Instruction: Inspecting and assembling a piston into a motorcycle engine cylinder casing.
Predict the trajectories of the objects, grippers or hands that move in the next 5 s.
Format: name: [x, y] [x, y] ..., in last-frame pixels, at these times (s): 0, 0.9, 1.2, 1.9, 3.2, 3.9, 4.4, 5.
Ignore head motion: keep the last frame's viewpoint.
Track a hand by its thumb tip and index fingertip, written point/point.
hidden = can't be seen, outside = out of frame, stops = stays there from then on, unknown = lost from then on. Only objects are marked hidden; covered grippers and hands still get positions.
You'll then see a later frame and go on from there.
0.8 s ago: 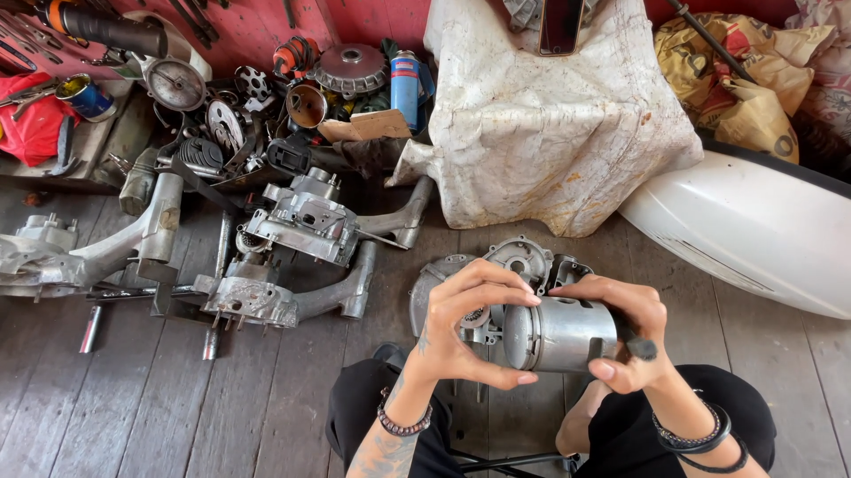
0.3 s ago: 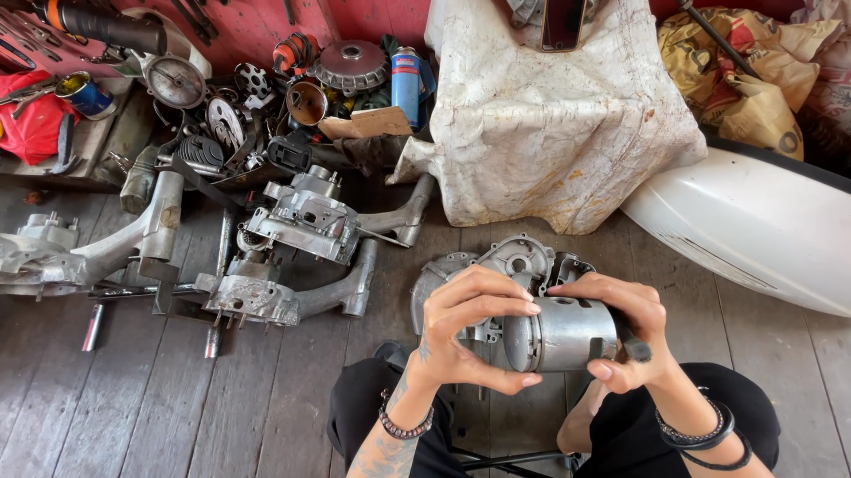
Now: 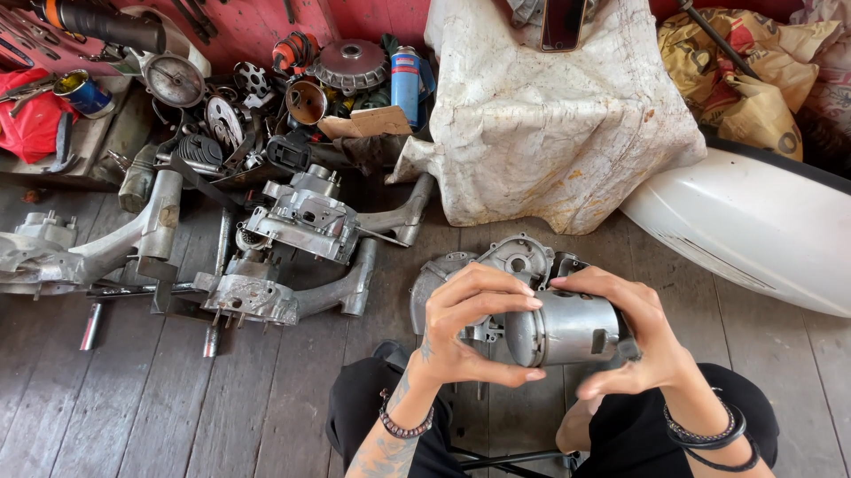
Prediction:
silver metal piston: [561, 328] [561, 333] [567, 326] [579, 324] [580, 333] [585, 340] [577, 339] [556, 347]
dark flat metal strip: [628, 347] [619, 363] [627, 358] [645, 345] [649, 360] [661, 367] [645, 364] [615, 375]
left hand: [549, 373]/[536, 307] [547, 345]/[525, 296] [546, 365]/[537, 275] [557, 362]/[554, 304] [560, 388]/[549, 303] [565, 373]/[559, 311] [563, 372]/[555, 319] [545, 377]/[545, 286]
right hand: [580, 390]/[562, 288] [553, 374]/[564, 301] [562, 366]/[569, 299] [580, 363]/[580, 287] [583, 375]/[584, 292] [596, 385]/[586, 298] [586, 383]/[575, 298] [558, 411]/[565, 320]

